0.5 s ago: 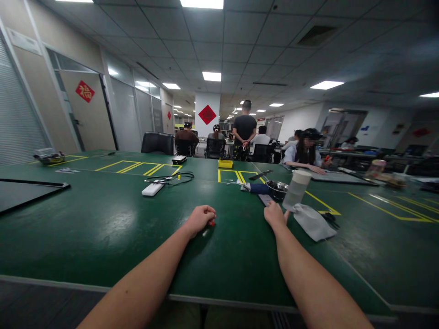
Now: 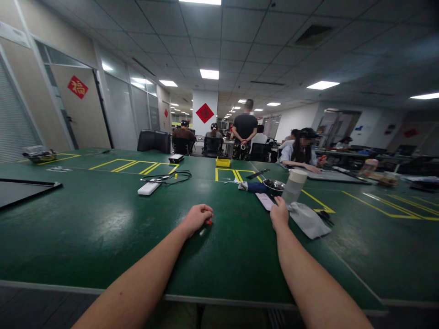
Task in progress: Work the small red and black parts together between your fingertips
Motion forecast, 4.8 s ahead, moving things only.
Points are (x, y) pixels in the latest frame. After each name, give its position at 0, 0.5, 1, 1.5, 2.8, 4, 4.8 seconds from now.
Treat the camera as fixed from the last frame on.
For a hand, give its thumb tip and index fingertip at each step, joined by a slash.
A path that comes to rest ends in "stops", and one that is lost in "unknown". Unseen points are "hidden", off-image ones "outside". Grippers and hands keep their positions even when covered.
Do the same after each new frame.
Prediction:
left hand: (211, 215)/(213, 213) (215, 208)/(215, 207) (213, 201)/(214, 202) (212, 201)/(213, 202) stops
right hand: (275, 206)/(277, 197) (274, 197)/(271, 194) (270, 192)/(266, 194) unknown

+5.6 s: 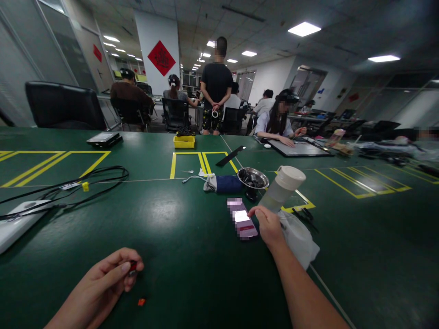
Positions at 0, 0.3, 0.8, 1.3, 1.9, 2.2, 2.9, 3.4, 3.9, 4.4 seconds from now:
smartphone: (242, 218) (242, 218) (242, 218) (242, 218) (242, 218) (242, 218) (242, 218) (236, 216) (239, 228) (239, 228)
small black and red switch part: (132, 268) (132, 268) (133, 267) (133, 268) (133, 269) (133, 269) (133, 268) (134, 269) (125, 281) (122, 287)
left hand: (134, 267)/(140, 261) (133, 267)/(139, 261) (134, 265)/(140, 261) (135, 265)/(141, 261) (133, 265)/(140, 263) (133, 265)/(140, 262) (134, 265)/(141, 262) (135, 268)/(143, 261) (125, 282)/(135, 268) (123, 288)/(134, 276)
right hand: (258, 210)/(251, 216) (256, 212)/(248, 217) (254, 212)/(247, 218) (253, 213)/(248, 219) (260, 210)/(254, 204) (255, 209)/(249, 199) (247, 200)/(241, 196) (230, 222)/(232, 207) outside/(141, 297) (137, 308)/(142, 302)

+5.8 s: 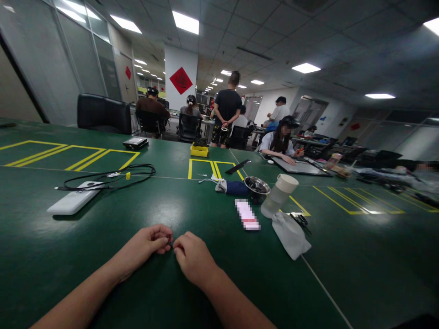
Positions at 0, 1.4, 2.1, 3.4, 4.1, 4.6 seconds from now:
right hand: (178, 249)/(175, 250) (181, 250)/(174, 251) (182, 252)/(174, 251) (257, 212)/(251, 205) (243, 224)/(256, 206) (245, 224)/(255, 200)

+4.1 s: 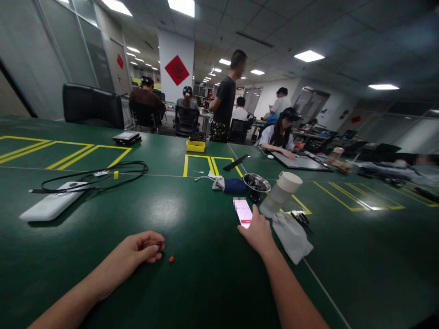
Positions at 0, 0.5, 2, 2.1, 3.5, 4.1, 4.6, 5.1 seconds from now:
smartphone: (244, 212) (239, 211) (261, 200) (260, 200) (261, 200) (259, 202) stops
small black and red switch part: (160, 248) (160, 248) (161, 250) (161, 251) hidden hidden (155, 258) (155, 258)
left hand: (161, 248)/(168, 245) (161, 246)/(168, 245) (163, 248)/(167, 245) (164, 249)/(167, 247) (158, 252)/(165, 251) (238, 204)/(241, 200) (244, 201)/(248, 205) (244, 202)/(248, 206)
right hand: (241, 226)/(256, 206) (243, 226)/(255, 200) (255, 216)/(273, 201) (255, 216)/(273, 201) (255, 216)/(275, 201) (251, 219)/(270, 202) (259, 218)/(265, 202) (260, 214)/(259, 205)

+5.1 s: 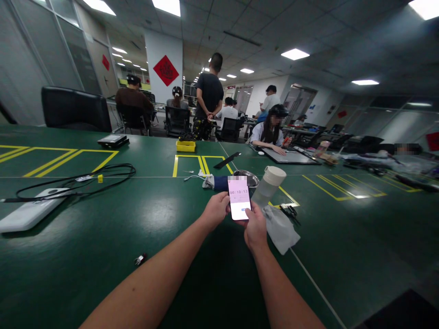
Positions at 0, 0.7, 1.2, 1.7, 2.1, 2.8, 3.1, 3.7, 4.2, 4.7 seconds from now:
smartphone: (239, 198) (236, 200) (240, 207) (244, 211) (244, 213) (245, 213) (244, 214) (244, 212) (242, 212) (240, 209)
left hand: (230, 198)/(235, 202) (229, 200)/(232, 204) (231, 206)/(234, 212) (235, 209)/(236, 216) (234, 210)/(236, 218) (235, 211)/(236, 218) (235, 211)/(236, 218) (234, 210)/(238, 216) (232, 210)/(235, 216) (230, 208)/(233, 214)
right hand: (246, 209)/(246, 200) (246, 209)/(242, 204) (246, 209)/(242, 206) (248, 209)/(244, 207) (249, 207)/(246, 210) (250, 208)/(247, 212) (250, 207)/(245, 211) (253, 208)/(248, 212) (257, 205)/(244, 206) (261, 205)/(242, 201)

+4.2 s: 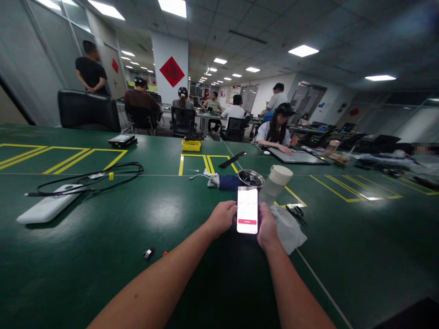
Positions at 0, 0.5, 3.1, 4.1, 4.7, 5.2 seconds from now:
smartphone: (248, 210) (245, 207) (232, 216) (238, 215) stops
left hand: (238, 208)/(240, 215) (235, 207)/(238, 213) (225, 217)/(223, 226) (148, 255)/(157, 251) (147, 256)/(153, 256) (147, 256)/(152, 254)
right hand: (263, 204)/(250, 205) (267, 204)/(247, 199) (230, 233)/(246, 206) (164, 268)/(169, 250) (158, 260)/(162, 254) (215, 232)/(222, 210)

